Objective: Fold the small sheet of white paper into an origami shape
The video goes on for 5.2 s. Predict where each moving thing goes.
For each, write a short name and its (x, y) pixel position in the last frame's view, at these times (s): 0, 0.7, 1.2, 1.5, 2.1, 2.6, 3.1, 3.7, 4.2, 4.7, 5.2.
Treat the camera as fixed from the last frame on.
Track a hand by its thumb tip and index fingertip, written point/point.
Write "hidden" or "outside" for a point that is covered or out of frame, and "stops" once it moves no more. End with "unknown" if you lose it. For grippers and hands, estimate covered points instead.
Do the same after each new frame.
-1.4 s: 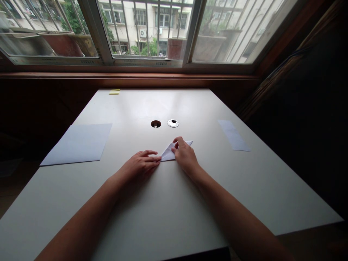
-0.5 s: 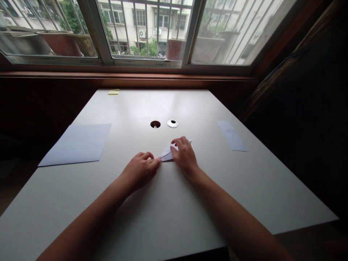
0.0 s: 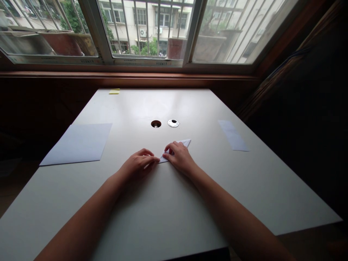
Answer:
small folded white origami paper: (173, 152) (173, 152) (173, 152) (172, 154) (173, 156) (172, 153) (164, 143) stops
left hand: (153, 163)/(160, 160) (152, 164)/(162, 160) (153, 163)/(162, 162) (156, 168)/(166, 166) (156, 170)/(167, 169) (156, 169)/(169, 167) (154, 166)/(164, 157) (157, 168)/(165, 162) (152, 163)/(162, 158) stops
right hand: (164, 155)/(166, 152) (165, 154)/(166, 151) (169, 148)/(171, 145) (170, 147)/(175, 144) (170, 144)/(176, 146) (171, 143)/(175, 144) (167, 149)/(164, 147) stops

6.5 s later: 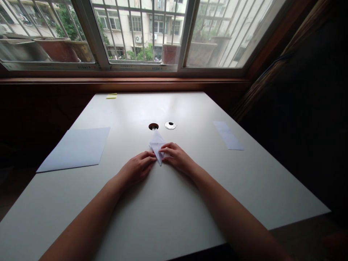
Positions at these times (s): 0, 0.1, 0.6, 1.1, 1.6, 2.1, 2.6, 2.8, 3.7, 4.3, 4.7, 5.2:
small folded white origami paper: (158, 146) (157, 147) (156, 148) (159, 150) (157, 154) (159, 154) (160, 154) (159, 154) (158, 150) (164, 156) (168, 162) (169, 162)
left hand: (151, 165)/(159, 161) (151, 165)/(159, 161) (153, 161)/(150, 155) (147, 158)/(149, 149) (148, 155)/(144, 145) (149, 160)/(150, 149) (148, 156)/(149, 149) (148, 156)/(148, 151) (145, 152)/(145, 148) (152, 162)/(151, 157) (147, 167)/(155, 162) (153, 169)/(160, 170)
right hand: (163, 159)/(158, 152) (162, 159)/(159, 152) (160, 162)/(157, 152) (163, 156)/(166, 138) (163, 157)/(164, 146) (168, 152)/(168, 153) (168, 152)/(170, 153) (168, 153)/(169, 154) (169, 152)/(166, 153) (167, 155)/(162, 151) (164, 168)/(164, 163) (164, 174)/(165, 167)

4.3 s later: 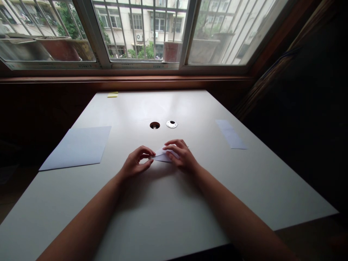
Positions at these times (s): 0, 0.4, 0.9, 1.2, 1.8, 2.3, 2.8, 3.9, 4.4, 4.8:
small folded white origami paper: (165, 155) (170, 161) (171, 161) (173, 159) (173, 161) (172, 159) stops
left hand: (153, 161)/(153, 156) (148, 166)/(156, 161) (154, 168)/(162, 169) (155, 170)/(164, 169) (157, 172)/(164, 173) (157, 174)/(164, 173) (158, 175)/(164, 175) (161, 174)/(165, 170) (161, 169)/(162, 169) (160, 167)/(160, 168)
right hand: (169, 153)/(164, 150) (165, 167)/(166, 162) (166, 173)/(167, 166) (167, 169)/(168, 166) (167, 168)/(169, 168) (168, 166)/(169, 166) (168, 166)/(169, 166) (172, 162)/(171, 166) (168, 164)/(168, 166) (167, 166)/(169, 167)

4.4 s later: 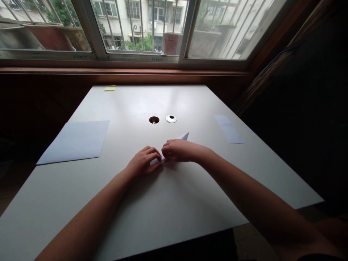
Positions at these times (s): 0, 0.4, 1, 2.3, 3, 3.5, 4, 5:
left hand: (161, 163)/(162, 162) (160, 161)/(160, 162) (159, 160)/(160, 161) (159, 158)/(158, 161) (157, 158)/(157, 158) (150, 156)/(158, 158) (150, 159)/(162, 160) (154, 161)/(165, 161)

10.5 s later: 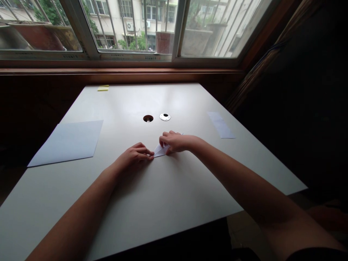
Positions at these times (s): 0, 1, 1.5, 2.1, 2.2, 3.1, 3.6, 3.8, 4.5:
small folded white origami paper: (164, 147) (164, 147) (166, 146) (165, 141) (164, 141) (163, 142) (163, 142) (163, 142) (161, 137)
left hand: (150, 160)/(155, 160) (140, 153)/(153, 153) (150, 159)/(162, 156) (154, 159)/(162, 153) (154, 160)/(163, 154) (153, 161)/(160, 157) (151, 163)/(162, 160) (152, 162)/(163, 158) (154, 160)/(162, 152)
right hand: (168, 155)/(164, 148) (174, 153)/(168, 144) (174, 153)/(169, 144) (171, 162)/(162, 154) (171, 161)/(163, 152) (173, 146)/(167, 137) (173, 146)/(168, 137) (174, 145)/(170, 137) (169, 155)/(162, 147)

